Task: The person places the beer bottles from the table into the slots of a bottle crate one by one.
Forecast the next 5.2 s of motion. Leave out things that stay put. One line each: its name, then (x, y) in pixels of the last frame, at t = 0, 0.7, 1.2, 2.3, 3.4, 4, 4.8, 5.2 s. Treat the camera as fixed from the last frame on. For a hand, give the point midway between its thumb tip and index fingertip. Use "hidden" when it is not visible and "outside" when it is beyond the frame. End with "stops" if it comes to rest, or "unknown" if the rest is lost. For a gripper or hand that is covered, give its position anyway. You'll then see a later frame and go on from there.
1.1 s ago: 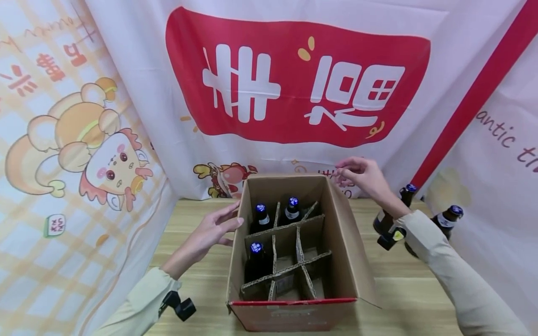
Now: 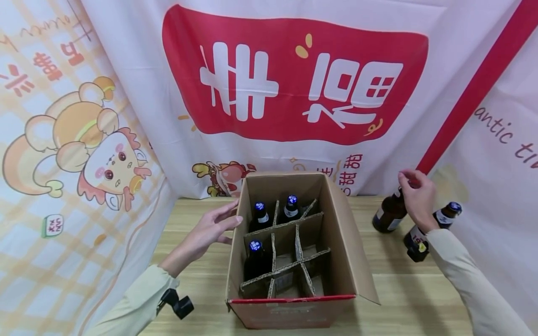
brown beer bottle with blue cap: (393, 210) (392, 209) (392, 209) (384, 214) (383, 196) (379, 173) (342, 174) (327, 178)
right hand: (396, 172) (397, 184) (397, 185) (392, 187) (391, 164) (387, 135) (353, 129) (331, 135)

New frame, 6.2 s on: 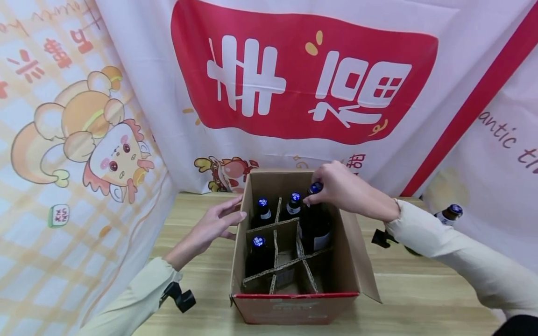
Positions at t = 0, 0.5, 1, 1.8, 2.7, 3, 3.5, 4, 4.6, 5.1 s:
brown beer bottle with blue cap: (316, 222) (316, 228) (315, 236) stops
brown beer bottle with blue cap: (436, 226) (436, 226) (436, 226) (436, 226) (436, 226) (436, 226) (436, 226) (436, 226) (429, 227) (424, 228)
right hand: (304, 198) (309, 210) (313, 221) (307, 208) (324, 196) (334, 191) (360, 181) (386, 177) unknown

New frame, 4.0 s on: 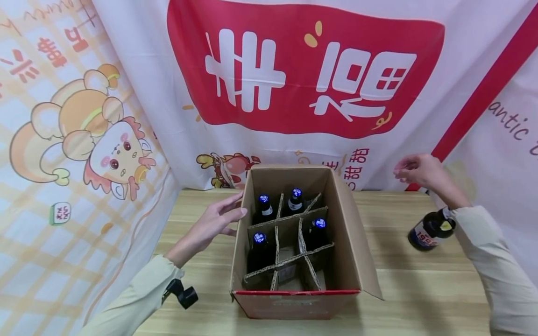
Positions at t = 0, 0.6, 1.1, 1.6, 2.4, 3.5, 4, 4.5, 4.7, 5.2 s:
brown beer bottle with blue cap: (434, 230) (429, 226) (427, 224) (413, 217) (411, 215) (397, 210) (400, 200) (402, 186) (405, 180) hidden

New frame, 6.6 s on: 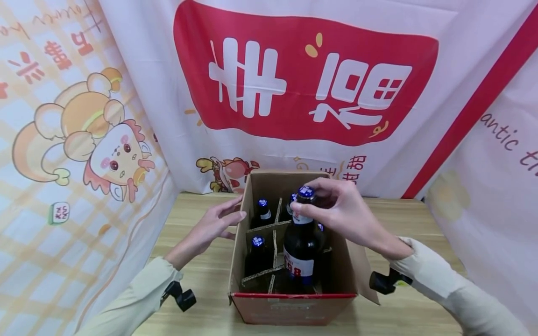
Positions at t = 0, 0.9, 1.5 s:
brown beer bottle with blue cap: (303, 241) (292, 261) (290, 269)
right hand: (294, 201) (276, 229) (274, 251)

